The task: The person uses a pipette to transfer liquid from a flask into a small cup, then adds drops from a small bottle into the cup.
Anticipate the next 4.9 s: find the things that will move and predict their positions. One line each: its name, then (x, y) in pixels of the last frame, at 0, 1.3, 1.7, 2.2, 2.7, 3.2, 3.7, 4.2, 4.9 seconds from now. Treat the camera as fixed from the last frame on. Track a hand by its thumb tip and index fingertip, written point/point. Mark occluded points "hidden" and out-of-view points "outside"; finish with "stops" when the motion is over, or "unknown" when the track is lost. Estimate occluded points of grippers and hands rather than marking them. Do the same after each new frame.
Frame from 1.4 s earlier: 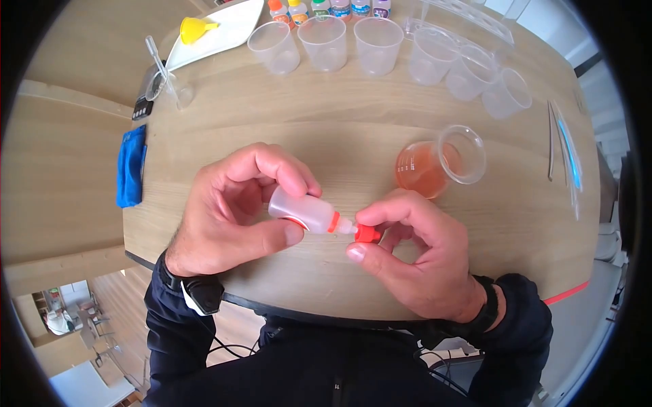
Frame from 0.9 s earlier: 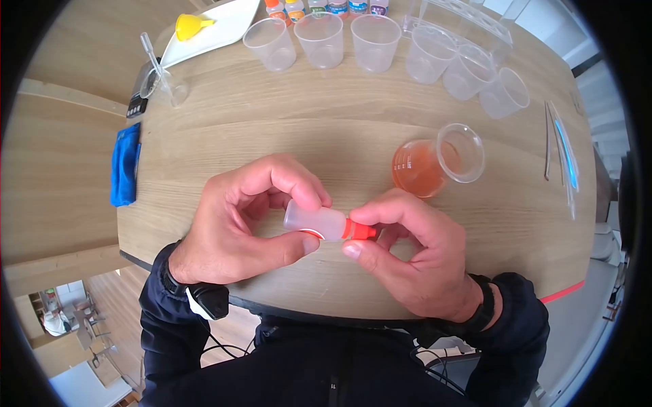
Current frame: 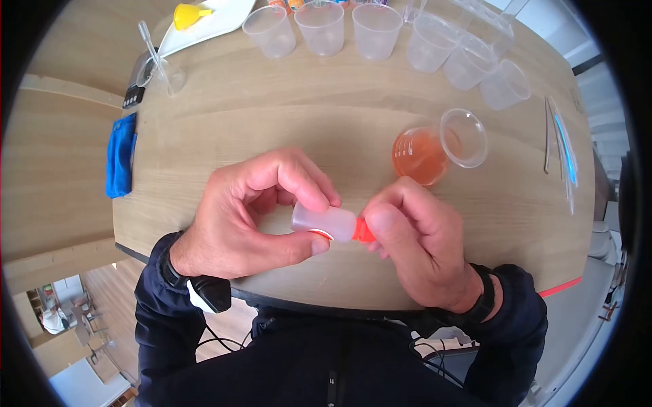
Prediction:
small dropper bottle with red collar: (326, 222) (321, 229) (235, 93) (248, 3) (257, 8) stops
red bottle cap: (365, 230) (356, 231) (215, 79) outside outside stops
small dropper bottle with orange collar: (277, 4) (277, 4) (277, 4) (277, 4) (277, 4) (277, 1) outside (306, 153) (319, 219)
orange bottle cap: outside outside outside outside outside outside outside (291, 133) (354, 221)
left hand: (325, 250)/(317, 214) (316, 248)/(333, 220) (245, 113)/(242, 67) (254, 4)/outside (262, 14)/outside (282, 5)/outside outside (311, 181)/(320, 133) (317, 252)/(339, 205)
right hand: (364, 221)/(365, 223) (352, 242)/(361, 242) (340, 263)/(350, 249) (343, 259)/(351, 248) (341, 258)/(352, 249) (339, 259)/(352, 252) (338, 259)/(351, 253) (343, 260)/(355, 244) (348, 234)/(369, 229)

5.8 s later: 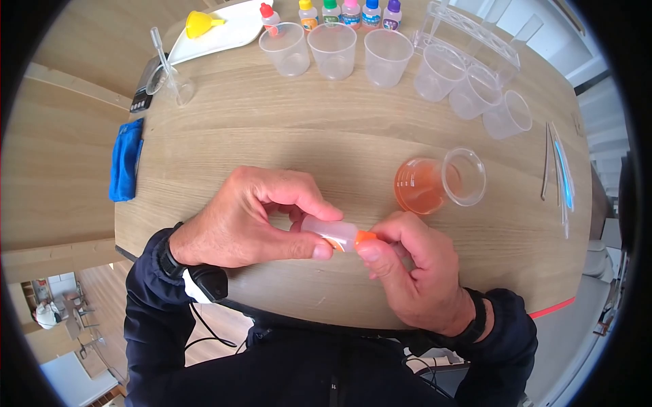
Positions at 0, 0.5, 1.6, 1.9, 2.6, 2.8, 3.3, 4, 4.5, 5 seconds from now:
small dropper bottle with orange collar: (329, 233) (326, 236) (318, 224) (301, 198) (413, 168) (424, 167) (422, 165) (335, 178) (316, 228) (320, 235)
orange bottle cap: (366, 239) (367, 247) (373, 242) (363, 246) (370, 254) (370, 255) (368, 255) (369, 250) (362, 242) (358, 248)
left hand: (322, 260)/(331, 223) (319, 260)/(331, 222) (309, 249)/(320, 211) (295, 224)/(304, 179) (402, 211)/(428, 138) (427, 213)/(429, 138) (427, 211)/(432, 136) (333, 208)/(337, 150) (305, 253)/(319, 217) (307, 259)/(323, 225)
right hand: (358, 250)/(368, 248) (355, 255)/(366, 226) (363, 254)/(368, 231) (359, 257)/(361, 239) (364, 264)/(375, 252) (364, 267)/(375, 252) (363, 268)/(374, 253) (364, 262)/(373, 247) (356, 255)/(361, 235) (347, 267)/(358, 248)

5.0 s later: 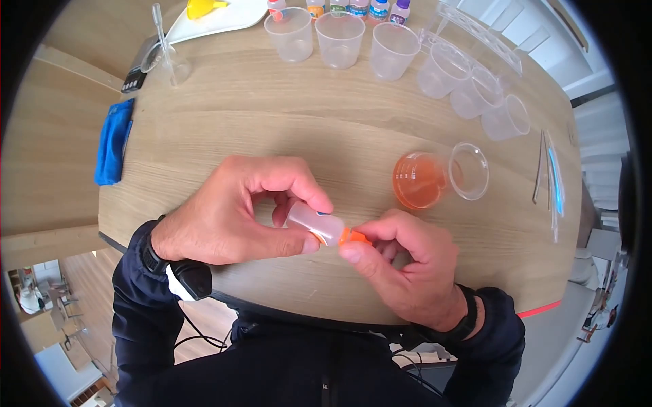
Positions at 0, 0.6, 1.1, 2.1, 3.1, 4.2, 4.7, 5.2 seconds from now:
small dropper bottle with orange collar: (317, 224) (323, 233) (322, 233) (325, 238) (256, 17) (300, 5) (299, 4) hidden
orange bottle cap: (357, 239) (355, 244) (358, 245) (363, 253) outside outside stops
left hand: (303, 249)/(321, 213) (309, 259)/(326, 225) (308, 260)/(326, 225) (314, 268)/(335, 228) (257, 19)/outside (298, 10)/outside (303, 11)/outside (322, 9)/(317, 1)
right hand: (345, 258)/(357, 239) (350, 265)/(363, 252) (349, 258)/(364, 253) (347, 265)/(367, 271) (349, 264)/(372, 272) (351, 265)/(376, 271) (350, 265)/(371, 269) (349, 266)/(370, 270)

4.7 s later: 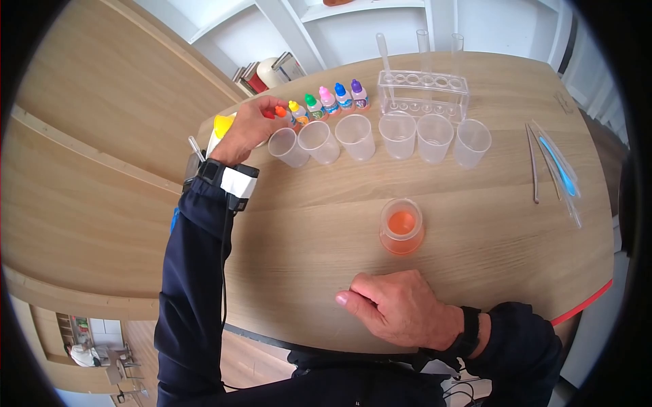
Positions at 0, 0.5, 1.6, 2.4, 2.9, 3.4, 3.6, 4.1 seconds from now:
small dropper bottle with yellow label: (300, 115) (300, 113) (331, 281) (335, 277) (331, 275) (330, 276) (328, 275) (322, 272)
yellow bottle cap: (293, 106) (293, 104) (349, 279) (352, 273) (347, 273) (353, 272) (349, 277) (352, 278)
left hand: (291, 125)/(287, 111) (303, 120)/(300, 111) (340, 294)/(340, 270) (332, 297)/(335, 272) (327, 292)/(333, 266) (326, 294)/(333, 267) (324, 294)/(331, 267) (317, 286)/(323, 262)
right hand: (342, 300)/(365, 304) (341, 301)/(365, 304) (339, 297)/(360, 282) (351, 279)/(366, 282) (345, 283)/(350, 264) (355, 288)/(353, 269) (351, 285)/(345, 270) (360, 280)/(349, 270)

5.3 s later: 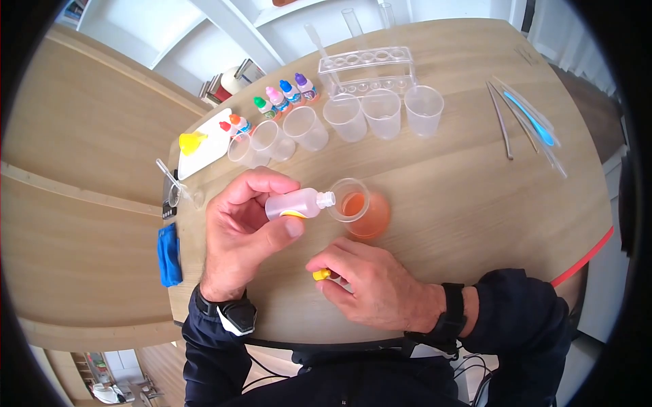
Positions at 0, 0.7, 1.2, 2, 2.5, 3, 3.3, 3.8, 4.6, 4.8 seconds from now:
small dropper bottle with yellow label: (295, 203) (296, 203) (297, 204) (296, 204) (260, 236) (290, 269) (293, 270) (297, 277) (299, 285) (297, 285)
yellow bottle cap: (321, 274) (321, 274) (321, 275) (321, 275) (314, 271) (311, 268) (309, 270) (312, 277) (316, 291) (302, 285)
left hand: (301, 227)/(291, 185) (302, 226)/(294, 184) (305, 226)/(294, 184) (306, 225)/(293, 182) (256, 252)/(261, 221) (289, 288)/(289, 260) (294, 289)/(293, 262) (298, 299)/(294, 271) (296, 305)/(297, 279) (295, 306)/(296, 279)
right hand: (325, 283)/(318, 271) (325, 286)/(321, 272) (325, 287)/(321, 273) (327, 286)/(321, 273) (321, 282)/(317, 268) (320, 281)/(307, 260) (318, 279)/(307, 261) (310, 278)/(323, 276) (318, 290)/(332, 289) (303, 287)/(318, 287)

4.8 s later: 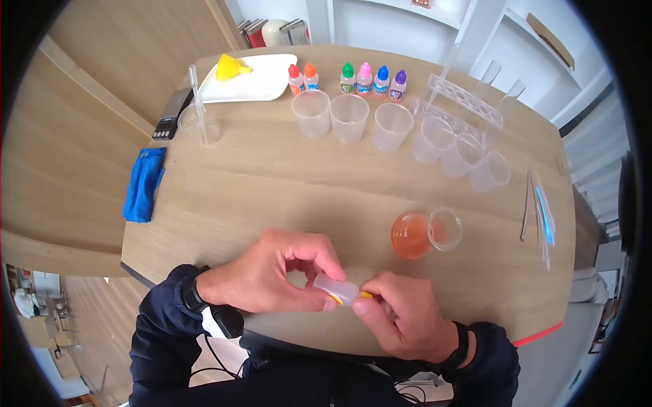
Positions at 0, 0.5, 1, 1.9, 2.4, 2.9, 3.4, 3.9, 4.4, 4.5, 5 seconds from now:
small dropper bottle with yellow label: (336, 289) (340, 285) (352, 264) (327, 79) (334, 82) stops
yellow bottle cap: (366, 296) (370, 282) (375, 267) (334, 65) stops
small dropper bottle with green cap: (347, 78) (347, 78) (347, 78) (347, 78) (347, 78) (347, 74) (317, 158) (346, 272) (349, 272) (350, 271) (346, 276)
left hand: (326, 311)/(341, 283) (329, 308)/(346, 276) (348, 274)/(371, 249) (335, 78)/(331, 68) (337, 84)/(334, 59) (351, 85)/(344, 70) (327, 180)/(332, 148) (343, 295)/(362, 264) (344, 297)/(361, 253) (342, 294)/(355, 258) (334, 296)/(349, 266)
right hand: (358, 297)/(365, 299) (365, 291)/(376, 309) (370, 291)/(375, 302) (367, 294)/(379, 305) (365, 295)/(378, 305) (367, 297)/(379, 305) (368, 295)/(379, 301) (361, 294)/(379, 278) (371, 277)/(386, 282) (373, 276)/(387, 283) (368, 282)/(379, 285)

